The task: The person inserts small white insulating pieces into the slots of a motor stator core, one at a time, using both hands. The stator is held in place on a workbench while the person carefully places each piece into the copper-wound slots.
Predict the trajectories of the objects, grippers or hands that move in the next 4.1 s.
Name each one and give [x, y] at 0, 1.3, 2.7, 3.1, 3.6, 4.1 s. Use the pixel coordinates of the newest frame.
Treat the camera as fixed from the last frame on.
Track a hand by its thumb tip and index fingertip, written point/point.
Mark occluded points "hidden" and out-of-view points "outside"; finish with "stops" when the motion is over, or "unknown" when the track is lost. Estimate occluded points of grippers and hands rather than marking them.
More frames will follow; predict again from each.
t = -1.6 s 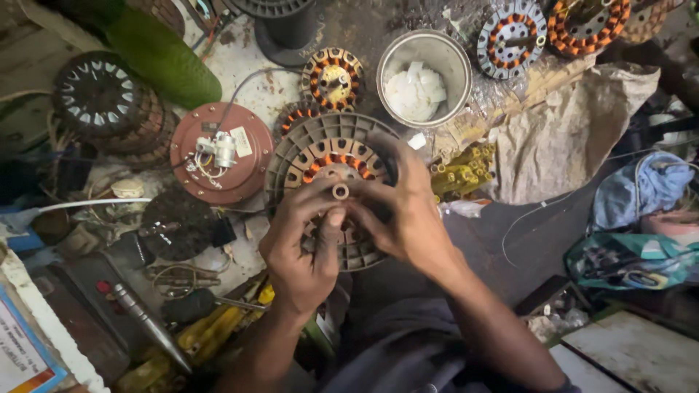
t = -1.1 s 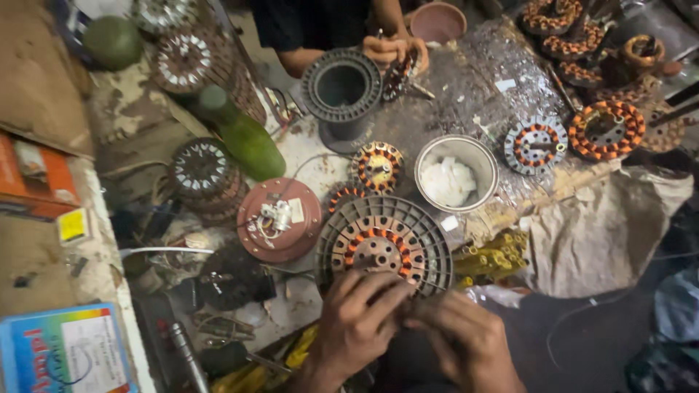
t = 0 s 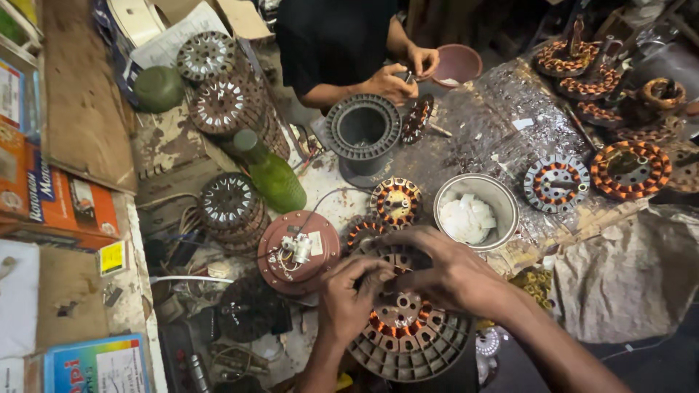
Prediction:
copper-wound stator with shaft: [402, 300] [388, 297] [517, 131] [500, 140] [493, 154] [493, 154]
left hand: [387, 270]/[385, 265] [391, 292]/[385, 276] [447, 296]/[417, 262] [443, 289]/[426, 266] [446, 289]/[432, 272] [455, 291]/[445, 277]
right hand: [416, 294]/[391, 290] [446, 312]/[450, 298] [534, 108]/[543, 102] [509, 123]/[516, 127] [423, 181]/[409, 167] [380, 233]/[371, 232]

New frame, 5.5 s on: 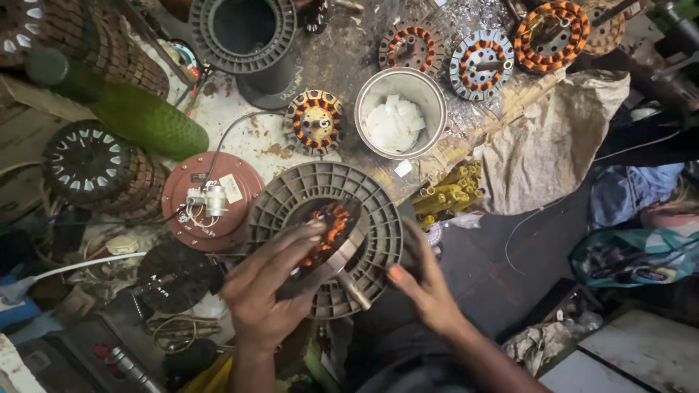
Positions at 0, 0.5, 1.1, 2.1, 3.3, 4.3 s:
copper-wound stator with shaft: [325, 247] [322, 236] [314, 232] [318, 234] [332, 228] [318, 212]
left hand: [329, 265]/[309, 236] [322, 249]/[311, 223] [318, 258]/[308, 220] [317, 252]/[297, 223] [326, 249]/[307, 220] [318, 235]/[305, 200]
right hand: [393, 264]/[403, 221] [373, 250]/[363, 235] [346, 245]/[334, 208] [420, 210]/[410, 175] [442, 221]/[442, 209] [491, 351]/[488, 338]

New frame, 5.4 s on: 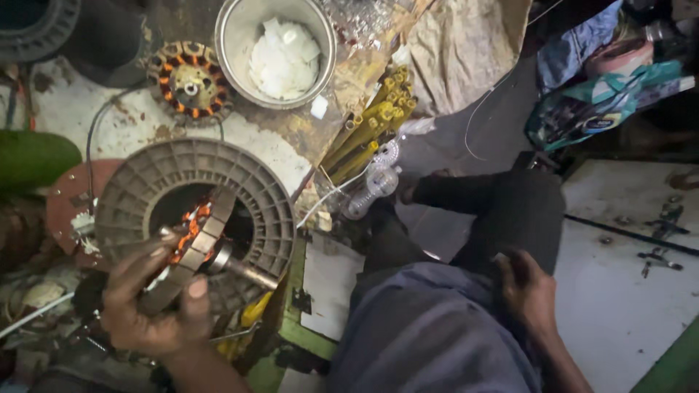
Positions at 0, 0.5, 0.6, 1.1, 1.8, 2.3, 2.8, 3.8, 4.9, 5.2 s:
small white insulating piece: [500, 258] [440, 257] [432, 256] [382, 244] [363, 287] [376, 308] [361, 303] [284, 263] [220, 278] [219, 274]
left hand: [198, 279]/[157, 254] [193, 281]/[155, 255] [198, 285]/[160, 260] [211, 278]/[175, 255] [354, 287]/[347, 280] [360, 305]/[357, 296] [347, 316]/[340, 305] [233, 276]/[134, 270] [219, 266]/[189, 243] [205, 288]/[189, 241]
right hand: [501, 259]/[502, 252] [450, 257]/[448, 247] [447, 254]/[444, 247] [390, 246]/[385, 237] [376, 298]/[379, 285] [391, 314]/[381, 304] [382, 310]/[371, 296] [290, 262]/[288, 253] [241, 267]/[226, 265] [235, 269]/[225, 262]

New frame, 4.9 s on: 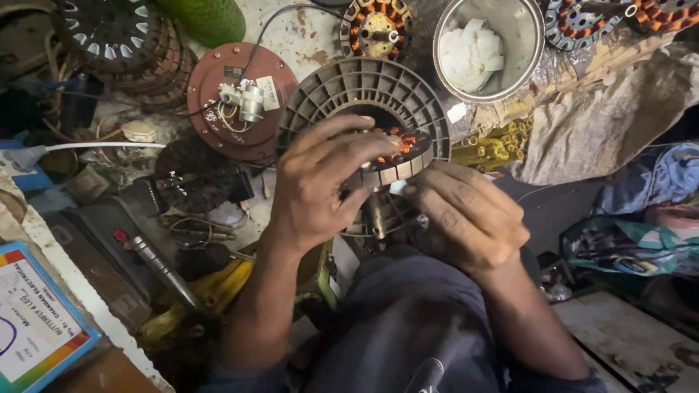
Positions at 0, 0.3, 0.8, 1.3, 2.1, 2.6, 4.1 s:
copper-wound stator with shaft: [384, 159] [392, 158] [390, 156] [391, 167] [407, 183] [408, 196] [409, 189]
small white insulating piece: [399, 188] [405, 185] hidden hidden [410, 201] [413, 217] [401, 215]
left hand: [378, 176]/[393, 141] [374, 187]/[398, 139] [388, 188]/[398, 139] [382, 203]/[402, 146] [409, 208]/[399, 162] [411, 230]/[399, 182] [398, 201]/[400, 184]
right hand: [418, 190]/[422, 182] [415, 189]/[430, 179] [404, 197]/[413, 181] [407, 211]/[404, 196] [419, 195]/[446, 160] [417, 209]/[449, 176] [426, 216]/[425, 212]

